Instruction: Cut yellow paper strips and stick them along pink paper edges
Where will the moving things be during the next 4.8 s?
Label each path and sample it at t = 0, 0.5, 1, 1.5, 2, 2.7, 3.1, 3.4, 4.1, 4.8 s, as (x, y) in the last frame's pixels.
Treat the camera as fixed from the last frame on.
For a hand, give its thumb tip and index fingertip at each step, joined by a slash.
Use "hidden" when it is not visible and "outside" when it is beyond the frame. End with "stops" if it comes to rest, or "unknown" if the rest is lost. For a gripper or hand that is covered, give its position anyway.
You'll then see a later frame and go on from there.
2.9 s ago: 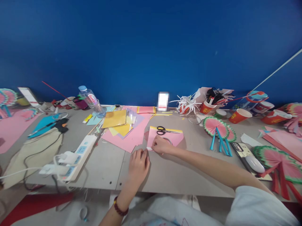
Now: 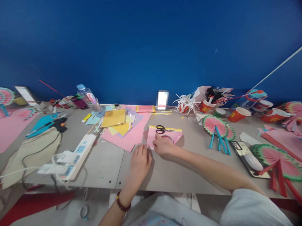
roll of white double-sided tape: (167, 140) (170, 140) hidden hidden hidden hidden hidden hidden hidden (176, 145)
left hand: (148, 153)/(149, 147) (151, 158)/(153, 149) (151, 158)/(154, 148) (151, 159)/(154, 148) (154, 158)/(156, 147) (158, 160)/(158, 147) (154, 158)/(156, 148) (151, 152)/(152, 148) (155, 146)/(155, 136) (154, 145)/(156, 136)
right hand: (155, 147)/(155, 148) (159, 148)/(159, 146) (162, 146)/(162, 148) (161, 147)/(163, 149) (161, 147)/(163, 149) (161, 148)/(163, 148) (161, 148)/(163, 148) (161, 148)/(162, 148) (165, 150)/(163, 149) (169, 150)/(164, 149)

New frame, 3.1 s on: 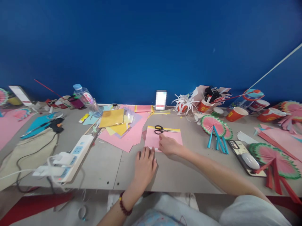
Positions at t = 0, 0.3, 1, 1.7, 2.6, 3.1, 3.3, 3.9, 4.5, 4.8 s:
left hand: (153, 159)/(154, 149) (149, 152)/(150, 149) (154, 146)/(154, 136) (152, 145)/(154, 137) (158, 148)/(161, 147) (160, 154)/(162, 141) (159, 155)/(161, 143) (162, 161)/(161, 149) stops
right hand: (159, 148)/(161, 148) (159, 148)/(161, 148) (163, 150)/(162, 149) (167, 150)/(162, 149) (168, 150)/(166, 151) (166, 148)/(167, 148) (166, 147)/(167, 148) (166, 148)/(166, 148) stops

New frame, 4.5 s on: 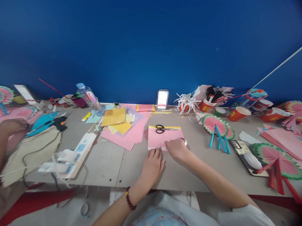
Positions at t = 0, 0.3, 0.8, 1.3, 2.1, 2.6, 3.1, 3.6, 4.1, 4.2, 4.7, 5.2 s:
roll of white double-sided tape: (181, 143) (181, 143) (181, 142) (181, 143) (186, 143) (185, 141) (185, 140) (188, 141) (191, 142) stops
left hand: (163, 160)/(162, 149) (163, 159)/(163, 149) (163, 159)/(164, 148) (164, 159)/(165, 149) (166, 159)/(166, 148) (166, 159)/(166, 148) (166, 159)/(167, 147) (169, 160)/(169, 148) (170, 160)/(169, 148) (169, 160)/(169, 149) (168, 160)/(169, 149) (174, 160)/(172, 148)
right hand: (169, 147)/(168, 147) (169, 148)/(168, 146) (169, 148)/(168, 146) (169, 148)/(170, 146) (172, 147)/(172, 148) (172, 148)/(172, 147) (172, 148)/(173, 146) (176, 148)/(176, 146) stops

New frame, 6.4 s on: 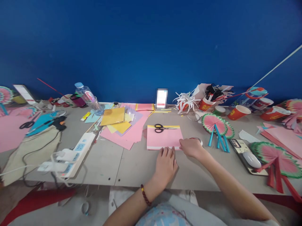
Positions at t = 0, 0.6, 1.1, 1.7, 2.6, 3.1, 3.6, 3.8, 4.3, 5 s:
roll of white double-sided tape: (196, 143) (198, 142) hidden hidden (207, 146) (194, 151) (183, 149) (183, 149) (180, 148) (181, 153)
left hand: (175, 160)/(174, 147) (175, 160)/(174, 148) (179, 161)/(177, 148) (178, 160)/(177, 148) (179, 161)/(177, 148) (176, 151)/(174, 145) (172, 142)/(174, 141) (172, 145)/(174, 143) (173, 146)/(176, 143) (175, 149)/(177, 148)
right hand: (182, 147)/(182, 145) (182, 148)/(183, 146) (188, 147)/(185, 148) (187, 145)/(186, 146) (185, 148)/(188, 144) (182, 141)/(185, 143) (180, 140)/(180, 138) (179, 140)/(181, 139) (179, 138)/(178, 141) (166, 127)/(164, 128)

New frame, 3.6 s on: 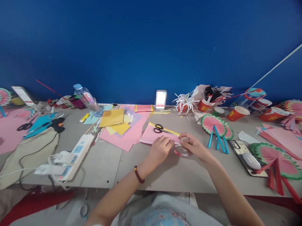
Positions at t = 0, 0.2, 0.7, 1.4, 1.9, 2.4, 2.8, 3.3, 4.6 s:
pink paper sheet with yellow edge strip: (159, 136) (160, 136) (158, 137) (161, 136) (159, 134) (156, 135) (165, 124) (151, 132) (141, 129)
black-handled scissors: (162, 130) (162, 130) (162, 130) (167, 130) (191, 118) (188, 139) (188, 135) (182, 134) (174, 156)
roll of white double-sided tape: (183, 151) (182, 150) (179, 150) (180, 154) (178, 151) (177, 148) (178, 145) (172, 144) (163, 136)
left hand: (171, 144)/(173, 142) (171, 146)/(173, 144) (172, 147)/(175, 144) (174, 150)/(176, 150) (172, 148)/(174, 147) (170, 148)/(172, 143) (168, 142)/(166, 146) (166, 140)/(166, 139) (158, 133)/(159, 142)
right hand: (179, 141)/(179, 140) (179, 141)/(180, 141) (178, 139)/(178, 142) (165, 128)/(164, 129) (189, 120)/(188, 119) (182, 147)/(179, 144) (183, 142)/(182, 140) (178, 141)/(176, 140) (183, 160)/(176, 171)

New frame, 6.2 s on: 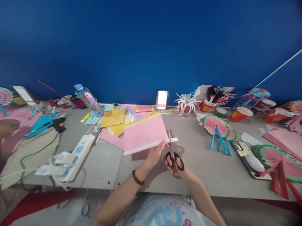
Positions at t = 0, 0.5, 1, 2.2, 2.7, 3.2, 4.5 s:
pink paper sheet with yellow edge strip: (145, 134) (145, 134) (146, 134) (141, 133) (146, 132) (154, 136) (163, 138)
black-handled scissors: (172, 153) (172, 152) (172, 153) (174, 152) (193, 140) (186, 144) (171, 133)
roll of white double-sided tape: (171, 141) (171, 141) (171, 140) (171, 141) (173, 145) (179, 155) (194, 135)
left hand: (165, 140)/(167, 148) (165, 140)/(167, 148) (165, 140)/(167, 148) (163, 140)/(166, 148) (166, 143)/(168, 152) (171, 149)/(170, 156) (162, 147)/(155, 151)
right hand: (178, 158)/(171, 165) (177, 158)/(171, 165) (176, 158)/(170, 165) (178, 158)/(173, 166) (183, 145)/(186, 145) (177, 152)/(179, 147) (169, 137)/(171, 138)

